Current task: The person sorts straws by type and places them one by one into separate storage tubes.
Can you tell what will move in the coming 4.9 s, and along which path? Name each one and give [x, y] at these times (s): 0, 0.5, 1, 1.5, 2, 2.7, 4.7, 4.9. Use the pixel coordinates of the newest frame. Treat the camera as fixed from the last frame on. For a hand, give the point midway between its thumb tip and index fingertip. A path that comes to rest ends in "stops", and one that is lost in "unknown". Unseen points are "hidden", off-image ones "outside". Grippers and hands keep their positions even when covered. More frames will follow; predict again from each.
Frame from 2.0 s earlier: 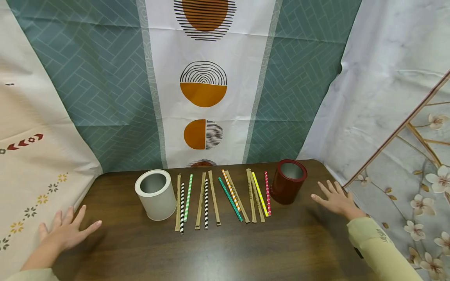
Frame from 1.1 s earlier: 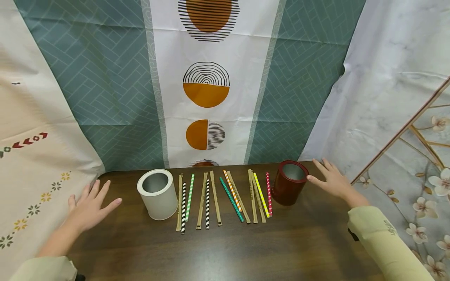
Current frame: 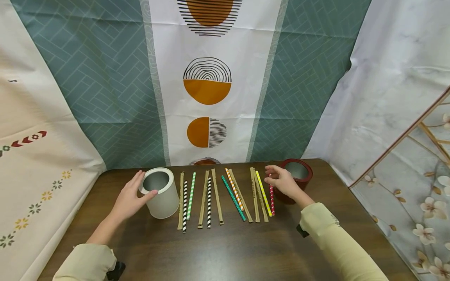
brown paper-wrapped straw: [259, 195] [259, 195] [259, 195] [253, 196] [253, 196] [255, 197] [217, 155] [212, 148]
right hand: [263, 174] [257, 181] [254, 182] [250, 184] [249, 184] [248, 187] [217, 145] [212, 141]

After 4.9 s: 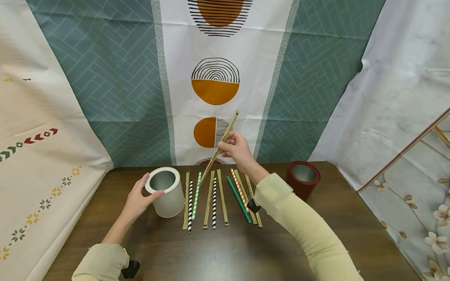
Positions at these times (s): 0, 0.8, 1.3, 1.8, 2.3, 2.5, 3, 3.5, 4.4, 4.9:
brown paper-wrapped straw: [219, 148] [193, 153] [184, 159] [177, 173] stops
right hand: [219, 142] [193, 146] [180, 159] [187, 176] [208, 176] [216, 176] [232, 176] [241, 179] [246, 186] [248, 188]

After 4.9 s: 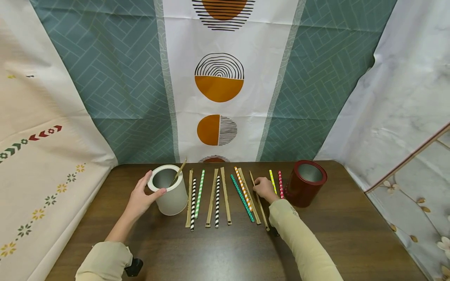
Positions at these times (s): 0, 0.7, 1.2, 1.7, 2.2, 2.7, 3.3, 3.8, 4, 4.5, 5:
brown paper-wrapped straw: [259, 200] [256, 194] [249, 185] [239, 172] [229, 152] [217, 148] [205, 151] [195, 152] [191, 155] [183, 165] [178, 168]
right hand: [252, 187] [252, 177] [248, 168] [240, 157] [232, 140] [222, 138] [210, 144] [198, 146] [192, 148] [185, 158] [199, 162]

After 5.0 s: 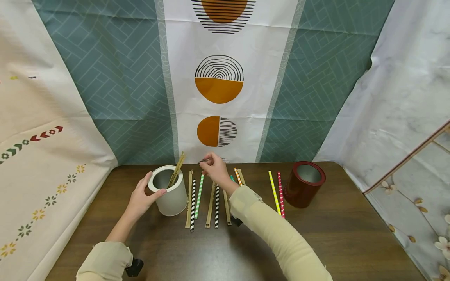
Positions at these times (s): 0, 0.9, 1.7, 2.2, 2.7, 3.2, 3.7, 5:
brown paper-wrapped straw: [242, 178] [242, 178] [242, 178] [249, 196] [250, 197] [252, 197] [252, 197] [238, 167]
right hand: [199, 162] [226, 170] [239, 179] [241, 184] [240, 185] [243, 187] [248, 186] [239, 157]

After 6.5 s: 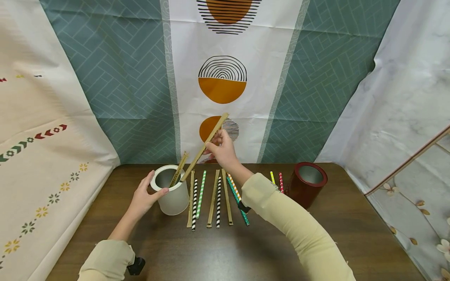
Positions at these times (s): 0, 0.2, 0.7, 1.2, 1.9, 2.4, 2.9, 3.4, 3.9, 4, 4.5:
brown paper-wrapped straw: [205, 148] [197, 151] [188, 156] [180, 169] stops
right hand: [206, 141] [199, 145] [188, 154] [184, 165] [210, 168] [218, 176] [218, 181] [220, 184] [222, 189] [223, 190] [222, 195]

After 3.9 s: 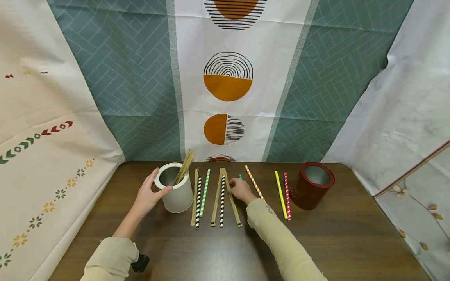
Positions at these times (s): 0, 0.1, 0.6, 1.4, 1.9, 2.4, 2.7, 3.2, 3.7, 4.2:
brown paper-wrapped straw: [232, 197] [233, 198] [234, 202] [234, 203] [233, 203] [235, 203] [234, 202] [229, 183] [222, 159] [211, 149]
right hand: [226, 187] [227, 189] [226, 194] [228, 193] [226, 193] [229, 193] [228, 189] [229, 171] [224, 152] [215, 143]

